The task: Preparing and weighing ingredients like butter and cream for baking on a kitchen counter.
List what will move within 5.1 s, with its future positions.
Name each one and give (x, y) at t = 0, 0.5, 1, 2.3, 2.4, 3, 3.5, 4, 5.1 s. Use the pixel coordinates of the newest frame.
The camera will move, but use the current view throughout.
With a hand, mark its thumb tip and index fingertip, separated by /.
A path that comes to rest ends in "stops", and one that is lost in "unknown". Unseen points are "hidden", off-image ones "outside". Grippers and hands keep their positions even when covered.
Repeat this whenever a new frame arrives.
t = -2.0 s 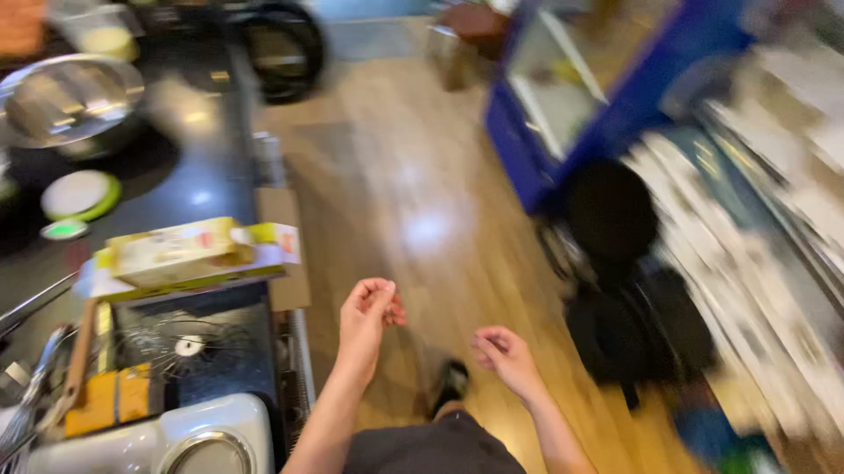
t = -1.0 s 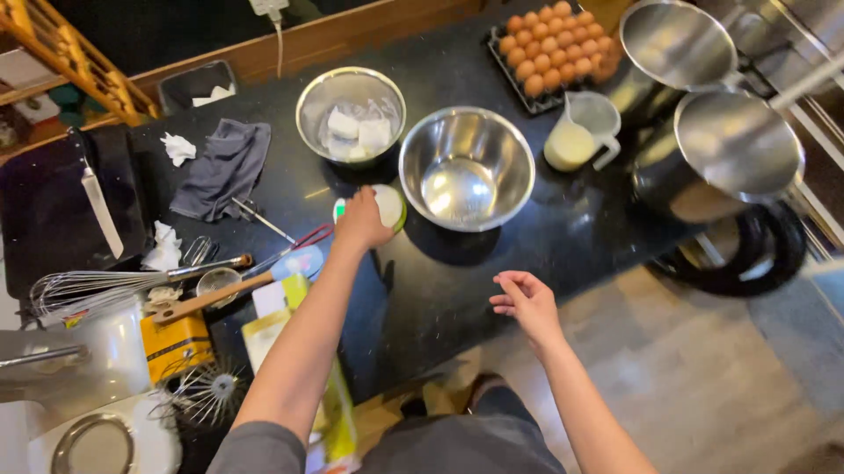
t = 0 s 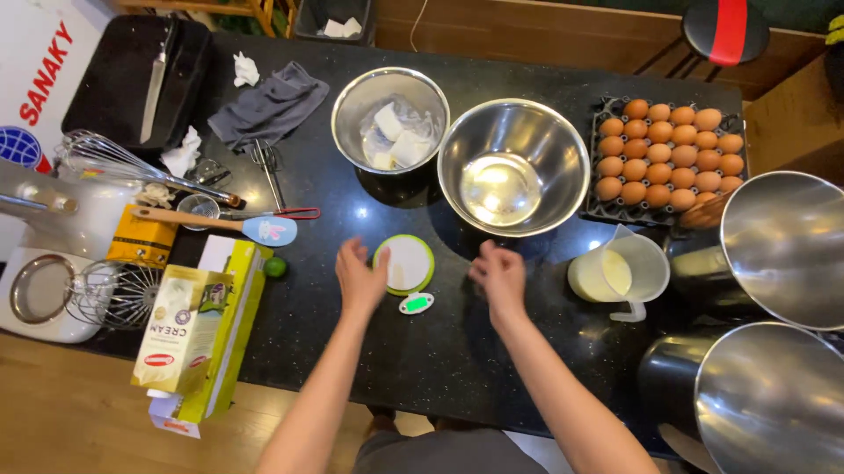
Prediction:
green and white kitchen scale: (405, 267) (400, 268) (390, 293) (386, 325) stops
small steel bowl with white chunks: (390, 121) (375, 147) (339, 236) (371, 261) stops
yellow cream carton: (181, 329) (181, 329) (181, 329) (181, 329) (181, 329) (161, 335) (311, 452) (473, 369) (435, 380)
white screw cap: (158, 392) (158, 392) (158, 392) (158, 392) (153, 392) (117, 390) (278, 440) (452, 390) (375, 364)
left hand: (389, 251)/(357, 240) (354, 192)/(343, 182) (306, 285)/(300, 268) (259, 326)/(251, 314) (207, 340)/(183, 334) (163, 385)/(108, 358) (265, 466)/(306, 432) (448, 424)/(456, 385) (370, 358)/(375, 361)
right hand: (495, 242)/(489, 254) (414, 294)/(447, 271) (371, 320)/(417, 278) (384, 367)/(398, 326) (386, 367)/(401, 326) (381, 401)/(382, 376) (332, 460)/(326, 367) (434, 386)/(472, 354) (407, 408)/(449, 357)

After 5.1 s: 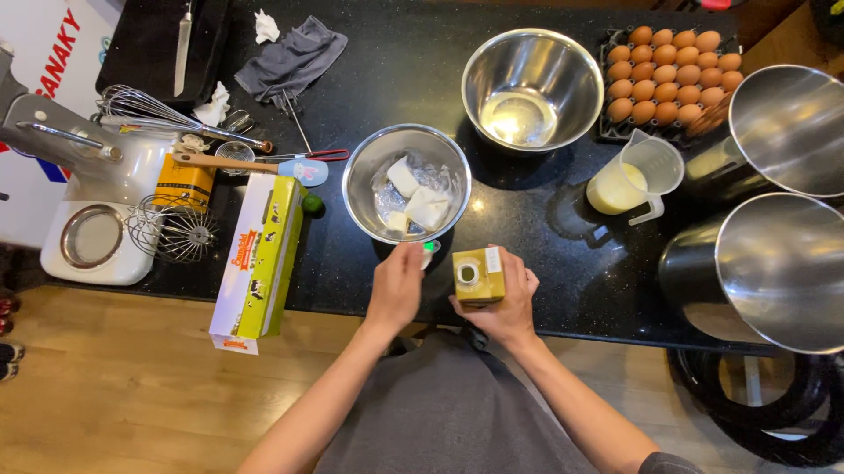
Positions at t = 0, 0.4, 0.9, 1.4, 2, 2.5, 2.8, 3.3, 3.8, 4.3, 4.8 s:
yellow cream carton: (477, 276) (516, 232) (493, 200) (480, 196) (497, 184) (469, 200) (457, 173) (484, 199) stops
white screw cap: (425, 259) (368, 281) (372, 252) (347, 257) (331, 264) (339, 259) (329, 264) (327, 265) (330, 253) (331, 252) (351, 232)
left hand: (423, 249)/(423, 259) (352, 273)/(376, 284) (360, 248)/(381, 252) (334, 256)/(352, 256) (320, 261)/(336, 263) (326, 257)/(340, 258) (317, 261)/(332, 264) (314, 262)/(329, 266) (317, 251)/(333, 251) (318, 251)/(334, 248) (347, 237)/(349, 224)
right hand: (455, 302)/(493, 247) (495, 260)/(532, 197) (473, 234)/(473, 149) (461, 233)/(463, 164) (471, 210)/(489, 149) (447, 234)/(458, 172) (435, 203)/(449, 148) (462, 228)/(480, 165) (461, 237)/(481, 179) stops

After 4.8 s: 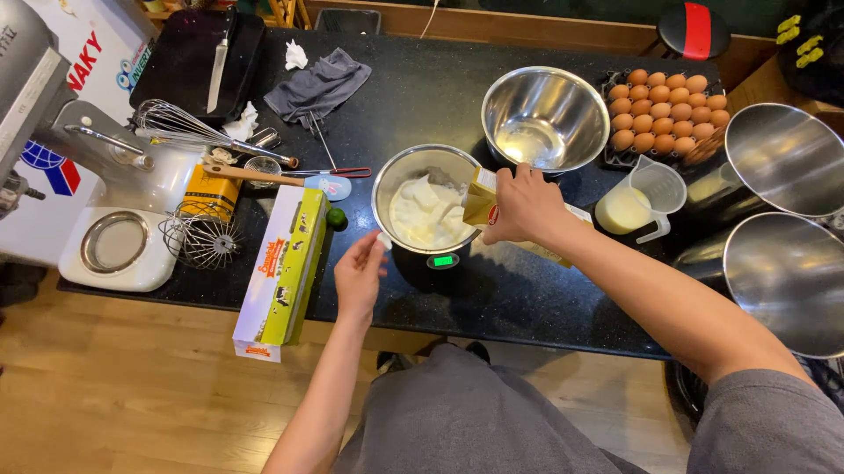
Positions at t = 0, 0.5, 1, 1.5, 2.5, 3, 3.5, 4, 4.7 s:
small steel bowl with white chunks: (429, 199) (429, 199) (429, 199) (429, 199) (429, 199) (429, 199) (429, 199) (429, 199) (423, 164)
yellow cream carton: (514, 212) (503, 203) (506, 207) (512, 210) (494, 196) (496, 200) (540, 239) (586, 251) (606, 269)
white screw cap: (384, 240) (429, 192) (432, 193) (437, 196) (450, 187) (459, 188) (503, 211) (583, 229) (612, 259)
left hand: (379, 245)/(379, 233) (428, 200)/(424, 178) (431, 201)/(431, 178) (434, 204)/(436, 189) (448, 183)/(446, 180) (457, 194)/(457, 177) (493, 220)/(484, 195) (370, 226)/(358, 221) (393, 205)/(384, 204)
right hand: (490, 242)/(511, 187) (483, 236)/(498, 174) (482, 240)/(496, 179) (492, 245)/(503, 188) (479, 228)/(486, 161) (485, 234)/(488, 164) (527, 262)/(510, 212) (565, 282)/(571, 241) (564, 326)/(602, 329)

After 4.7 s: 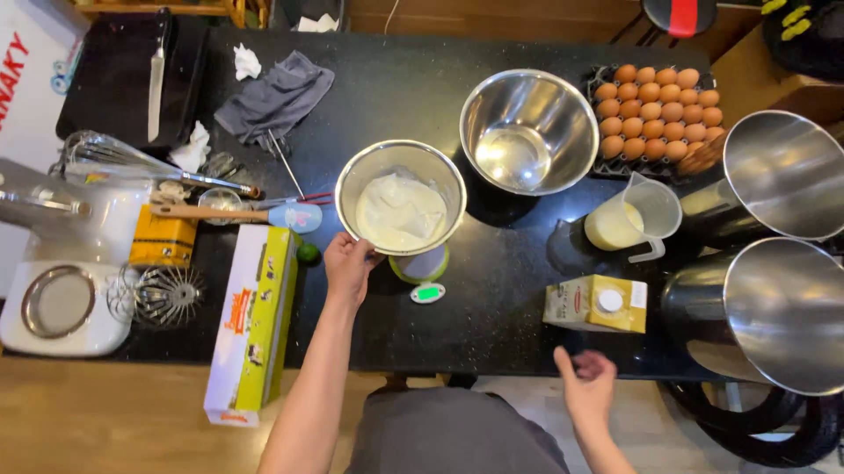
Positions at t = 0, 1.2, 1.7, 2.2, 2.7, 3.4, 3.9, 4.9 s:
wide empty steel mixing bowl: (529, 133) (528, 134) (461, 215) (417, 239) stops
small steel bowl with white chunks: (400, 198) (375, 112) stops
yellow cream carton: (596, 304) (596, 304) (596, 304) (596, 304) (596, 304) (596, 304) (581, 233) (565, 144)
white screw cap: (609, 300) (609, 300) (609, 300) (609, 300) (609, 300) (609, 300) (585, 208) (577, 113)
left hand: (371, 240)/(361, 240) (355, 266)/(355, 265) (387, 277)/(376, 270) (401, 315)/(389, 311) (459, 329)/(449, 292) (454, 351)/(439, 303) (399, 366)/(379, 341) (288, 370)/(220, 359)
right hand: (559, 355)/(598, 355) (523, 184)/(524, 189) (502, 257)/(501, 254) (475, 251)/(477, 261) (506, 331)/(502, 338) (611, 330)/(660, 300) (582, 245)/(604, 195) (534, 223)/(551, 207)

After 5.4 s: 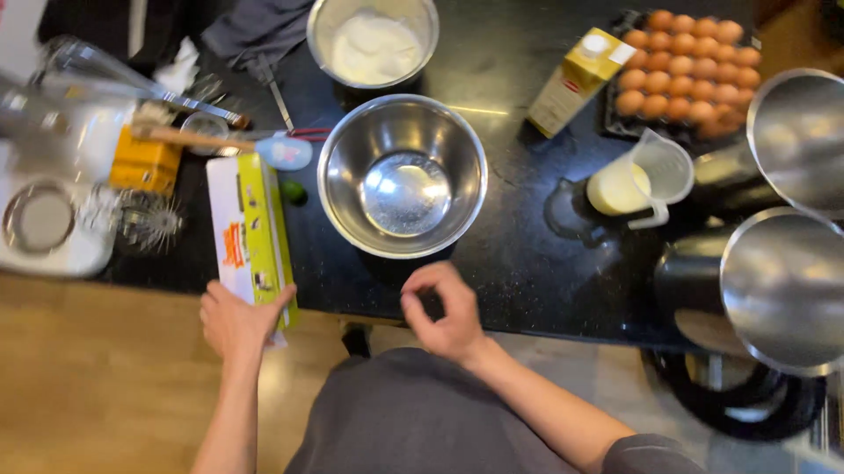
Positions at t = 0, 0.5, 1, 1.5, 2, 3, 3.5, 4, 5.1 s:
wide empty steel mixing bowl: (402, 175) (411, 177) (387, 180) (347, 187) stops
long green and white cardboard box: (251, 244) (247, 249) (236, 266) (223, 310) (266, 270) (530, 276) (521, 273) stops
long knife with black handle: (137, 22) (137, 22) (137, 22) (137, 22) (137, 22) (137, 22) (137, 22) outside (418, 202)
left hand: (293, 293)/(227, 293) (274, 288)/(216, 266) (245, 310)/(194, 288) (211, 362)/(185, 342) (246, 388)/(190, 298) (468, 319)/(487, 265) outside outside (425, 292)/(448, 291)
right hand: (418, 291)/(425, 286) (521, 218)/(466, 199) (495, 183)/(454, 179) (454, 188)/(410, 200) (487, 224)/(449, 219) (529, 292)/(540, 295) (491, 262)/(497, 270) (511, 321)/(518, 327) (409, 331)/(463, 283)

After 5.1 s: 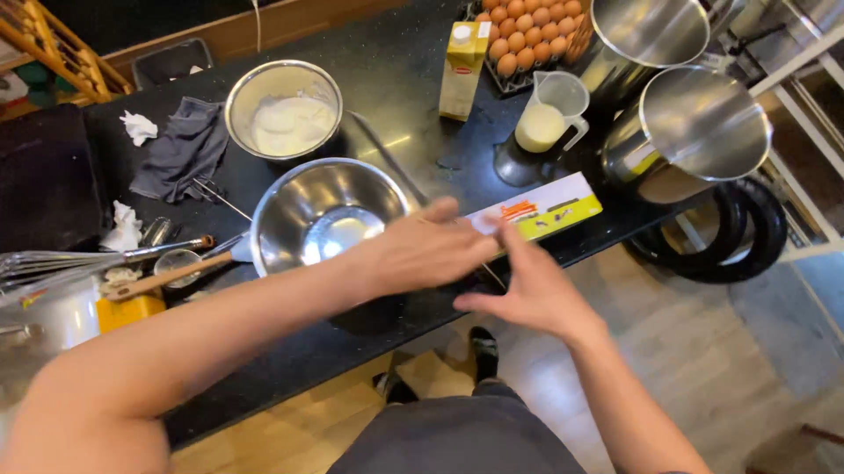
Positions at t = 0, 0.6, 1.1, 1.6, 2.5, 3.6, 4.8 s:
long green and white cardboard box: (527, 216) (527, 216) (519, 227) (565, 174) hidden (408, 94) (408, 94)
long knife with black handle: (415, 192) (627, 225) (634, 144) (555, 40) hidden (540, 171) (500, 185)
wrapped white cream cheese block: hidden hidden hidden hidden (474, 211) (491, 233) (502, 230)
left hand: (463, 254)/(481, 242) (580, 205)/(562, 171) (553, 242)/(543, 192) (595, 211)/(531, 172) (522, 238)/(469, 226) (489, 271)/(467, 231) (498, 269)/(493, 268)
right hand: (468, 294)/(487, 233) (614, 273)/(639, 291) (617, 203)/(651, 210) (571, 179)/(607, 133) unknown

